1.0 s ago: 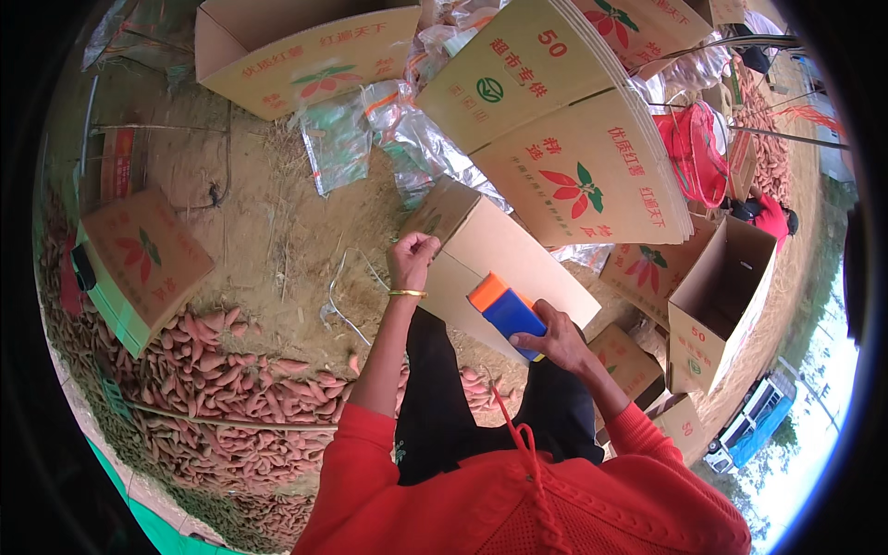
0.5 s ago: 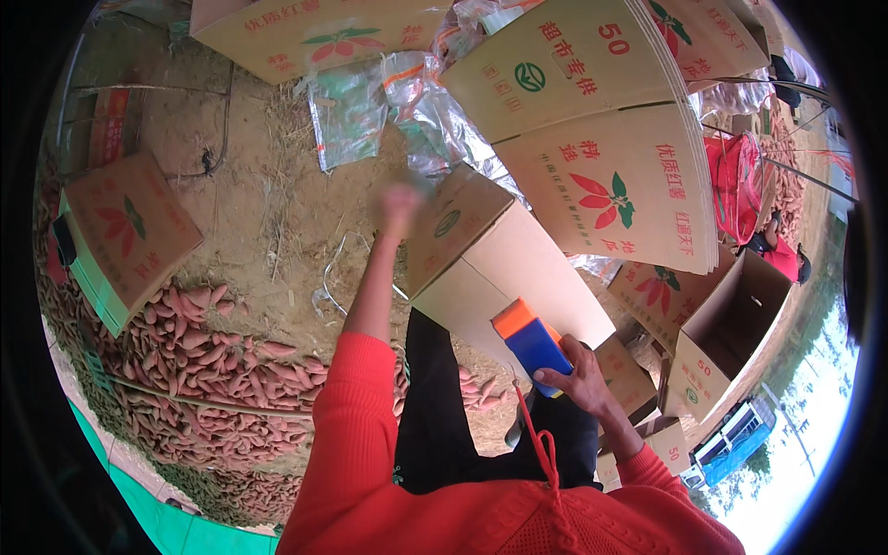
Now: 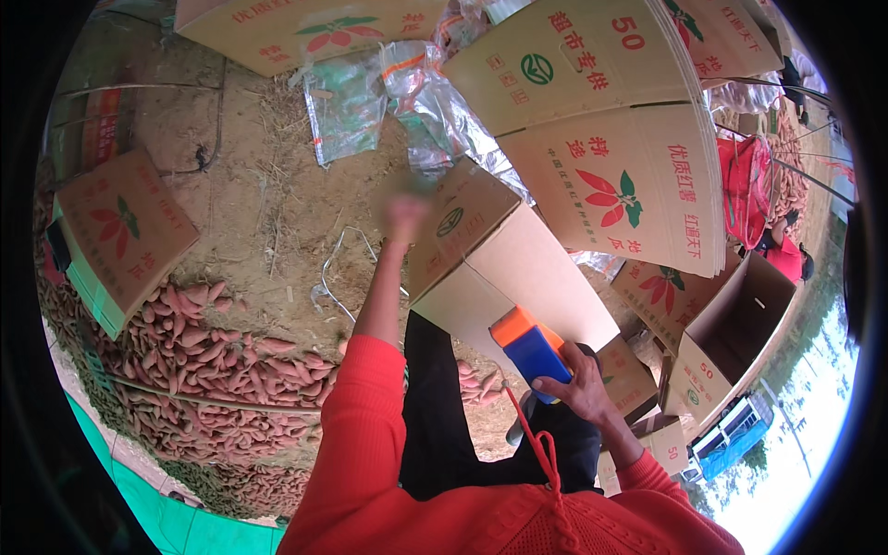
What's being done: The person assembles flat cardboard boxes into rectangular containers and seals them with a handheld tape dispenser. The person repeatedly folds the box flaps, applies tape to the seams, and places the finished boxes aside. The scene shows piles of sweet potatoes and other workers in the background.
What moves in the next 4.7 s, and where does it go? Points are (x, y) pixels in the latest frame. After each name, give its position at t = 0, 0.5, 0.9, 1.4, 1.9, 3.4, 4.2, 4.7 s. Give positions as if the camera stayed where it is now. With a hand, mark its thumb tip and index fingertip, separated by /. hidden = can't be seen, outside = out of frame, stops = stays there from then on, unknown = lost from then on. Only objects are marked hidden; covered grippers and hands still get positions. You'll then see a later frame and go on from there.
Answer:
orange and blue tape dispenser: (531, 352) (531, 352) (525, 347) (526, 336) (550, 360) (562, 369) (555, 349) (542, 354)
printed cardboard box: (505, 266) (507, 264) (501, 263) (523, 272) (534, 294) (566, 305) (554, 299) (552, 298)
left hand: (424, 201)/(422, 205) (451, 220)/(445, 219) (455, 218)/(443, 203) (493, 249)/(467, 219) (483, 245)/(457, 213) (529, 285)/(526, 249) (526, 283)/(519, 245) (515, 276)/(512, 245)
right hand: (535, 383)/(558, 362) (534, 382)/(556, 361) (531, 377)/(553, 359) (530, 367)/(553, 359) (551, 377)/(567, 375) (563, 385)/(564, 375) (533, 345)/(535, 347) (519, 328)/(517, 328)

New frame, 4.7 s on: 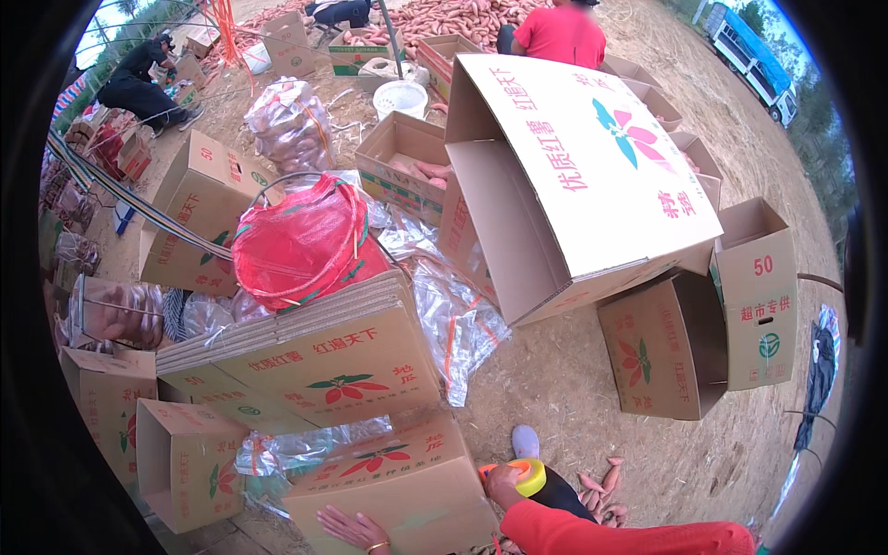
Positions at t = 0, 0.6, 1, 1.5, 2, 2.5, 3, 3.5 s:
orange and blue tape dispenser: (516, 477) (555, 433) (626, 457) (618, 536) (607, 520) (720, 330) (658, 188) (779, 220)
printed cardboard box: (395, 493) (395, 494) (389, 501) (400, 532) stops
left hand: (358, 512)/(327, 507) (379, 505)/(356, 497) (409, 523)/(393, 516) outside/(272, 541) unknown
right hand: (488, 481)/(495, 476) (521, 441)/(544, 434) (595, 452)/(610, 447) (607, 517)/(615, 515) (588, 493)/(595, 488) (637, 340)/(653, 300) (602, 220)/(618, 188) outside

